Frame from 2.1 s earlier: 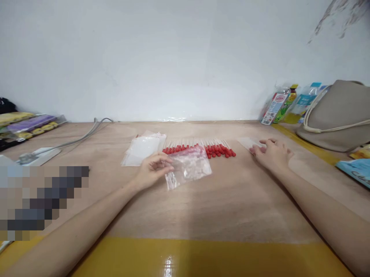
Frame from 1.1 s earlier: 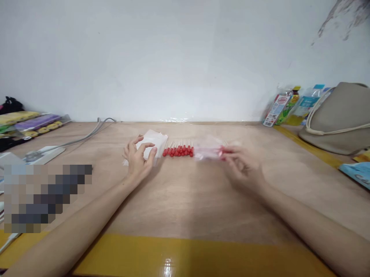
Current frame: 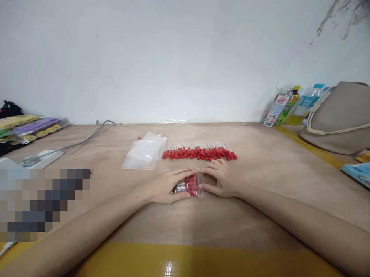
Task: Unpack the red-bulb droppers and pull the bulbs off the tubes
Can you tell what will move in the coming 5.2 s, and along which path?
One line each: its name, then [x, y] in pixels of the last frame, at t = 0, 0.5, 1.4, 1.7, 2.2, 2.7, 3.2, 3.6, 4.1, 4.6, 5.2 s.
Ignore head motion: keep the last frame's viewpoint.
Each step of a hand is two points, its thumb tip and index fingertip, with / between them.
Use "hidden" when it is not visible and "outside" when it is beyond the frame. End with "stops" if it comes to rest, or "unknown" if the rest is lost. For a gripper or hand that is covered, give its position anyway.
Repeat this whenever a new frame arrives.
clear zip bag for droppers: [185, 185] [187, 180] [186, 180] [185, 182] [186, 183] [186, 184] [183, 185] [179, 178] [188, 178] stops
red-bulb dropper: hidden hidden hidden hidden hidden hidden hidden hidden [189, 169] [193, 170] [205, 160]
left hand: [190, 197]/[196, 172] [197, 192]/[200, 169] [197, 187]/[200, 169] [196, 173]/[202, 173] [198, 170]/[198, 174] [195, 171]/[197, 176] [194, 176]/[191, 179] [186, 162]/[191, 166] [182, 186]/[185, 167] stops
right hand: [202, 186]/[198, 174] [208, 174]/[199, 168] [201, 175]/[198, 177] [204, 174]/[202, 175] [205, 176]/[206, 177] [202, 177]/[203, 178] [201, 177]/[203, 180] [200, 181]/[201, 178] [199, 172]/[195, 171] [195, 177]/[198, 174] [214, 153]/[212, 151]

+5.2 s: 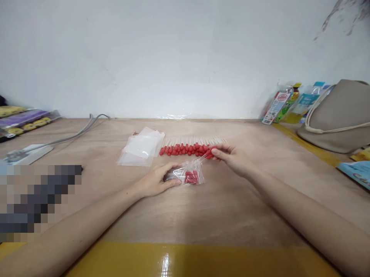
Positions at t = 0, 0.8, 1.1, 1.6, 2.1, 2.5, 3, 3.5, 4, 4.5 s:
red-bulb dropper: [203, 157] [187, 144] hidden hidden hidden hidden hidden hidden hidden hidden
red-bulb dropper: hidden hidden hidden [188, 174] [193, 169] [212, 147] [193, 144] hidden hidden hidden
red-bulb dropper: hidden hidden hidden hidden hidden hidden hidden [190, 174] [211, 150] [191, 143]
right hand: [212, 150]/[211, 148] [183, 144]/[183, 142] [202, 151]/[200, 155] [195, 182]/[192, 176] [196, 174]/[196, 170] [220, 136]/[221, 135] [193, 145]/[190, 141] [200, 173]/[198, 174] [217, 142]/[219, 146] [190, 141]/[190, 142]

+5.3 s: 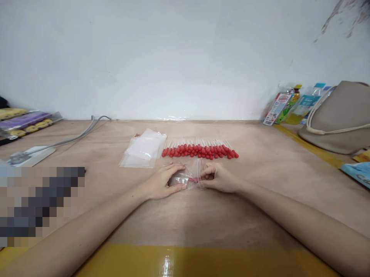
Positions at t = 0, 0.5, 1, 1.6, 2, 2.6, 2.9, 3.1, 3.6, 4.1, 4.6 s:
clear zip bag for droppers: [187, 175] [190, 176] [189, 174] [186, 178] [186, 178] [151, 145] [147, 146] [142, 150] stops
red-bulb dropper: [191, 180] [200, 168] [198, 133] [187, 149] hidden hidden hidden hidden hidden hidden hidden
left hand: [185, 187]/[187, 168] [186, 189]/[188, 168] [184, 190]/[190, 176] [181, 198]/[194, 182] [181, 189]/[182, 176] [144, 146]/[140, 142] [140, 147]/[133, 140] [163, 155]/[161, 143] [194, 155]/[182, 136] [192, 152]/[182, 136] [182, 144]/[180, 145]
right hand: [199, 185]/[198, 183] [206, 166]/[206, 165] [199, 133]/[200, 132] [184, 160]/[180, 157] [207, 194]/[193, 176] [209, 182]/[199, 179] [208, 182]/[199, 176] [210, 168]/[209, 154] [204, 154]/[215, 136] [204, 158]/[210, 141] [206, 169]/[204, 164]

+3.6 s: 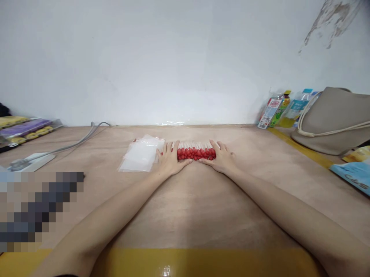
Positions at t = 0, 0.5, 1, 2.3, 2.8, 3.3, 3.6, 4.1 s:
red rubber bulb: hidden hidden hidden [185, 168] [186, 172] [185, 173] [182, 172] [162, 161]
clear dropper tube: hidden hidden hidden [190, 169] [191, 172] [191, 173] [192, 172] [193, 162]
left hand: [191, 159]/[179, 141] [189, 156]/[179, 141] [179, 148]/[178, 149] [189, 171]/[191, 169] [188, 172]/[192, 175] [186, 174]/[189, 177] [182, 172]/[185, 177] [164, 162]/[166, 155]
right hand: [201, 158]/[211, 140] [200, 161]/[206, 145] [203, 173]/[201, 168] [192, 171]/[190, 171] [193, 173]/[196, 178] [195, 175]/[194, 178] [197, 173]/[194, 174] [200, 167]/[193, 163]

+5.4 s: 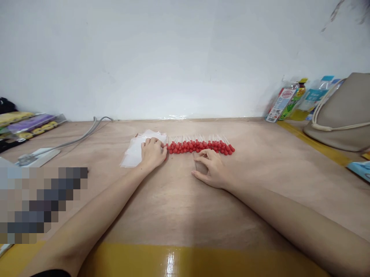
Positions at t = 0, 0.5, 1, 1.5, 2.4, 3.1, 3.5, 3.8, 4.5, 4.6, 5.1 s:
red rubber bulb: [164, 145] [159, 135] [187, 166] [188, 168] [187, 171] [156, 153] [159, 155] [161, 156] stops
clear dropper tube: hidden [161, 125] [196, 164] [194, 168] [193, 171] [199, 156] [197, 159] [197, 163] stops
red rubber bulb: hidden [164, 149] [164, 149] [164, 149] [164, 149] [164, 149] [161, 147] [159, 146] [167, 140] [175, 152] [185, 165]
clear dropper tube: hidden hidden hidden hidden hidden hidden hidden hidden [176, 129] [187, 147] [196, 167]
left hand: [166, 147]/[163, 148] [157, 137]/[157, 139] [180, 168]/[183, 168] [193, 171]/[195, 164] [187, 173]/[188, 173] [161, 149]/[163, 144] [165, 149]/[164, 147] [166, 146]/[160, 148] [167, 143]/[164, 145] [174, 153]/[172, 153] [185, 169]/[184, 166]
right hand: [194, 172]/[194, 162] [196, 168]/[197, 152] [198, 171]/[193, 156] [198, 169]/[192, 165] [201, 173]/[194, 171] [206, 161]/[202, 160] [197, 166]/[197, 163] [193, 174]/[195, 162] [198, 166]/[202, 145] [200, 165]/[206, 141] [199, 171]/[193, 162]

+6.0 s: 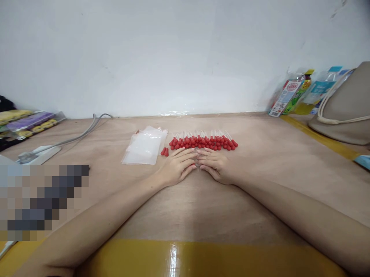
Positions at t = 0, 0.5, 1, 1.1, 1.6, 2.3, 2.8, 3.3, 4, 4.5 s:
red rubber bulb: [192, 165] [191, 166] [176, 147] [164, 140] [156, 142] [161, 149] stops
clear dropper tube: [198, 165] [197, 167] [206, 153] [206, 150] [202, 154] [202, 159] [202, 159] hidden hidden hidden
red rubber bulb: hidden hidden hidden hidden hidden [173, 143] [181, 153] [187, 159] [193, 161] [193, 165]
clear dropper tube: hidden hidden hidden hidden hidden hidden [193, 152] [197, 160] [198, 161] [198, 165]
left hand: [195, 167]/[197, 166] [193, 169]/[193, 170] [175, 151]/[178, 148] [165, 144]/[169, 140] [164, 144]/[161, 142] [176, 138]/[171, 141] [180, 154]/[178, 153] [187, 162]/[186, 160] [196, 164]/[197, 160] [195, 168]/[195, 167]
right hand: [203, 167]/[194, 165] [204, 170]/[198, 168] [212, 156]/[207, 152] [213, 155]/[207, 149] [205, 158]/[203, 157] [198, 166]/[200, 157] [205, 158]/[211, 135] [201, 163]/[194, 155] [201, 163]/[196, 162] [203, 167]/[198, 167]

